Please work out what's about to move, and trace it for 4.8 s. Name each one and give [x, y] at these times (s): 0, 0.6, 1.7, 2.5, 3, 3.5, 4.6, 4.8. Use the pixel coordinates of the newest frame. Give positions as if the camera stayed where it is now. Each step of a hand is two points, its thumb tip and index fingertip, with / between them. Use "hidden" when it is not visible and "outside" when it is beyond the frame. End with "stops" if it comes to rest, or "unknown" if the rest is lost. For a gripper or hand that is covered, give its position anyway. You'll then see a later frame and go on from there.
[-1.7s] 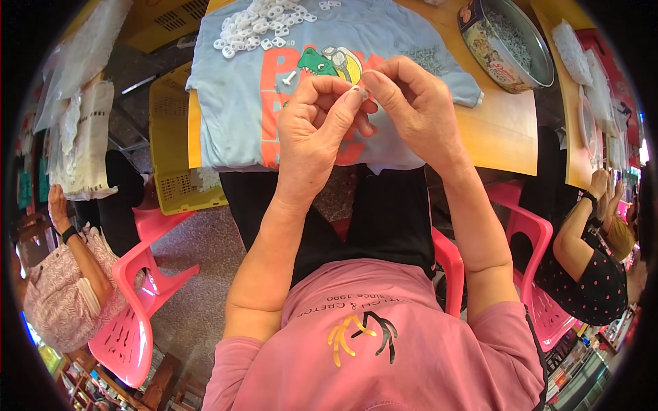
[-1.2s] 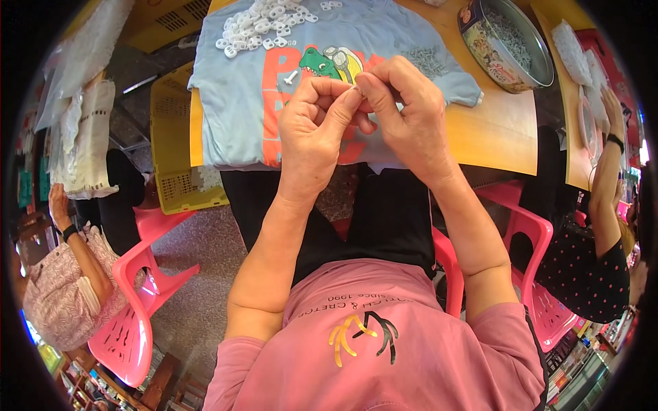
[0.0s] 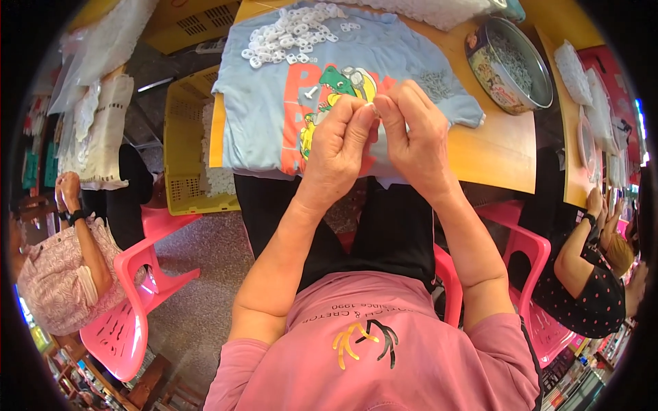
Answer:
white plastic clip half: hidden hidden hidden hidden hidden [302, 57] [384, 86] [373, 94]
left hand: [372, 111]/[374, 122] [364, 104]/[371, 121] [370, 113]/[374, 128] [360, 108]/[368, 123] [362, 107]/[370, 116] [360, 111]/[370, 122] [355, 107]/[369, 107] [357, 108]/[369, 109]
right hand: [380, 98]/[388, 104] [397, 90]/[398, 95] [376, 106]/[383, 110] [302, 41]/[298, 32] [338, 52]/[336, 42] [309, 58]/[308, 51] [395, 83]/[373, 79] [386, 87]/[367, 80]

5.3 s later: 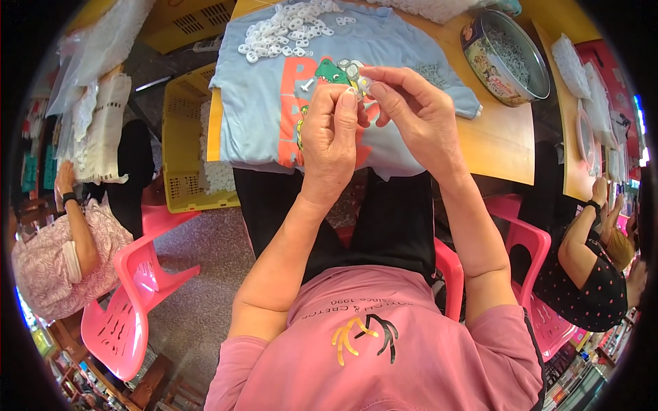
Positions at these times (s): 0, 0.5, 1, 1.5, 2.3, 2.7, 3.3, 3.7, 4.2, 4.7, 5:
white plastic clip half: [354, 92] [347, 91] [350, 93] [340, 109] [347, 122] [351, 124] [247, 82] hidden hidden hidden hidden
white plastic clip half: [363, 84] [352, 87] [353, 87] [340, 104] [346, 117] [351, 121] [247, 82] hidden hidden hidden hidden
left hand: [348, 95]/[360, 101] [345, 95]/[354, 106] [334, 99]/[352, 104] [338, 115]/[355, 76] [356, 129]/[359, 89] [361, 132]/[369, 95] [344, 100]/[327, 57] [349, 98]/[344, 61] [344, 95]/[347, 66] [344, 94]/[350, 72] [337, 93]/[342, 74]
right hand: [376, 89]/[365, 72] [363, 92]/[355, 76] [369, 85]/[351, 75] [355, 104]/[336, 97] [363, 114]/[345, 110] [363, 123]/[350, 117] [267, 64]/[260, 58] [305, 46]/[309, 41] [323, 41]/[325, 40] [311, 43]/[311, 37] [324, 39]/[326, 38]

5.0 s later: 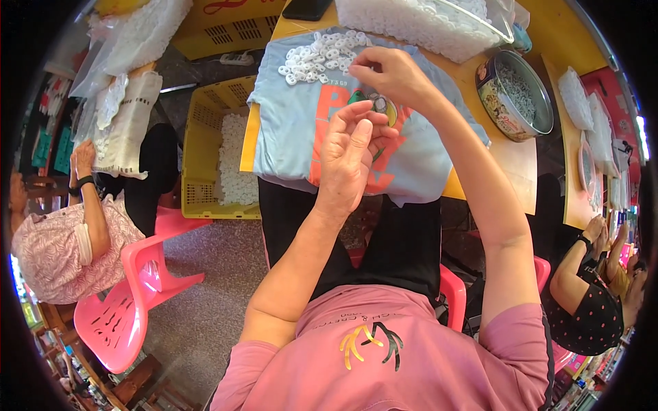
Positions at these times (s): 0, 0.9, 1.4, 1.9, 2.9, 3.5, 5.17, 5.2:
white plastic clip half: [347, 68] [380, 115] [381, 121] [389, 126] [393, 139] [396, 141] [399, 134] [398, 133]
left hand: [367, 122]/[372, 105] [375, 119]/[377, 118] [383, 128]/[377, 121] [388, 136]/[388, 127] [390, 143]/[389, 138] [392, 143]/[391, 140] [392, 137]/[394, 135] [392, 136]/[393, 134]
right hand: [357, 71]/[358, 69] [389, 114]/[385, 118] [392, 126]/[389, 125] [395, 132]/[396, 131] [408, 150]/[409, 142] [453, 150]/[438, 133] [431, 130]/[435, 126] [431, 130]/[434, 125]

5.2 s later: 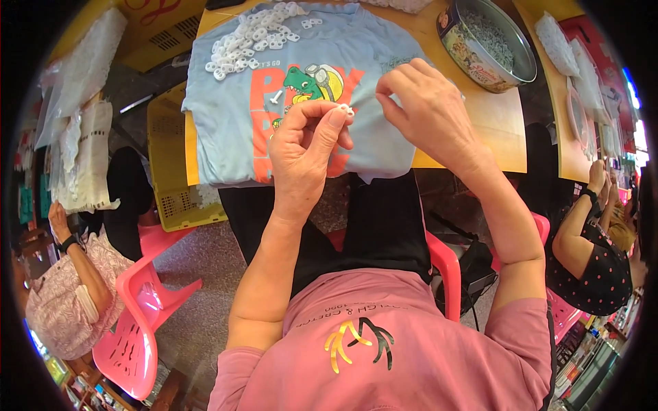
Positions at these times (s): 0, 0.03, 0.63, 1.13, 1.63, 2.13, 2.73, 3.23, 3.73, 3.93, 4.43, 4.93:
white plastic clip half: [345, 110] [344, 109] [342, 105] [339, 104] [340, 103] [339, 103] [331, 100] [331, 100] [330, 101] [331, 102] [334, 108] [336, 114]
small metal spring: hidden hidden [352, 96] [352, 100] [346, 105] [342, 103] hidden hidden [342, 109] [341, 107] [337, 112] hidden
left hand: [337, 115]/[340, 112] [337, 114]/[339, 110] [335, 109]/[337, 104] [332, 108]/[334, 103] [331, 106]/[334, 104] [330, 106]/[331, 105] [324, 103]/[325, 103] [323, 101]/[322, 106] [323, 102]/[325, 105] [324, 104]/[327, 107] [322, 105]/[334, 119] [327, 112]/[334, 126]
right hand: [388, 95]/[392, 90] [388, 95]/[391, 89] [359, 92]/[354, 84] [348, 85]/[350, 91] [342, 78]/[339, 88] [343, 78]/[341, 90] [334, 81]/[337, 93] [330, 83]/[337, 100] [356, 74]/[341, 86] [350, 86]/[350, 90] [344, 101]/[351, 101] [344, 107]/[348, 113]

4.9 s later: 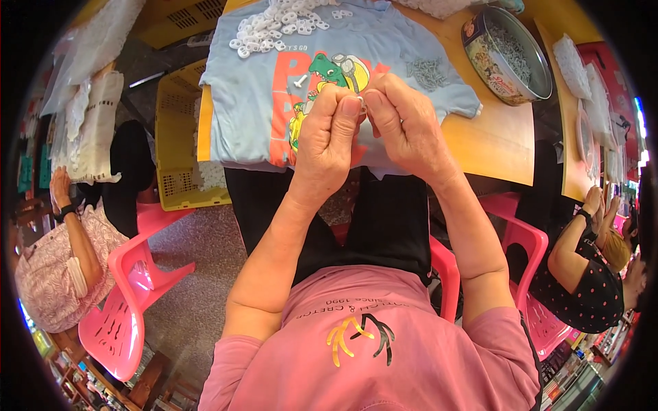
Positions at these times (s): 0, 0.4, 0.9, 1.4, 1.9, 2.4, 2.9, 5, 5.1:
white plastic clip half: [362, 104] [355, 97] [358, 98] [361, 99] [363, 100] [364, 100] [366, 101] [345, 93] [342, 92]
left hand: [354, 100]/[358, 115] [346, 97]/[354, 111] [345, 96]/[352, 111] [348, 92]/[358, 108] [355, 96]/[359, 114] [349, 95]/[356, 112] [356, 99]/[359, 117] [341, 97]/[352, 100] [340, 98]/[351, 101]
right hand: [371, 98]/[373, 104] [362, 95]/[371, 100] [357, 97]/[367, 100] [374, 86]/[376, 97] [367, 95]/[376, 97] [359, 91]/[367, 96] [372, 92]/[377, 96] [235, 406]/[186, 377] [222, 387]/[180, 363]

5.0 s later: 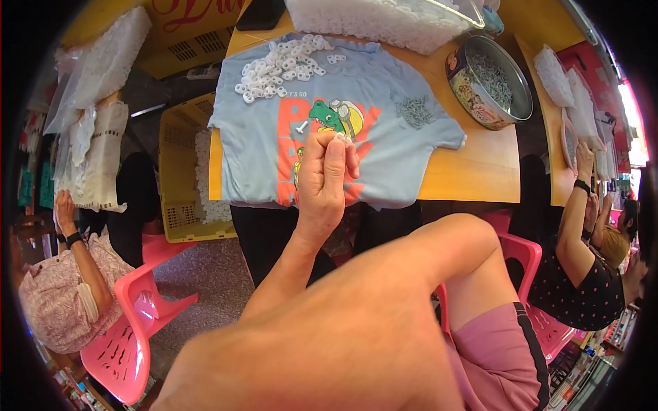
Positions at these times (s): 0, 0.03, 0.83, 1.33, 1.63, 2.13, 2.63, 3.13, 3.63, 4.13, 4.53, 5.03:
white plastic clip half: hidden hidden [291, 68] [348, 100] [366, 117] [354, 118] [361, 113] [358, 126] [357, 126] [348, 129] [349, 130] [341, 131]
left hand: [339, 143]/[348, 146] [338, 144]/[347, 146] [349, 148]/[354, 152] [331, 141]/[343, 140] [339, 143]/[350, 142] [338, 139]/[350, 134] [339, 138]/[354, 131] [343, 140]/[357, 129] [344, 140]/[355, 138] [340, 140]/[349, 143] [342, 140]/[348, 148] [338, 140]/[344, 146]
right hand: [301, 371]/[254, 368] [290, 363]/[247, 360] [296, 65]/[300, 55] [355, 94]/[336, 92] [379, 113]/[354, 108] [359, 107]/[351, 100] [370, 112]/[356, 107] [369, 122]/[359, 114] [368, 128]/[363, 115] [361, 134]/[355, 120] [360, 135]/[357, 122] [354, 137]/[351, 125]

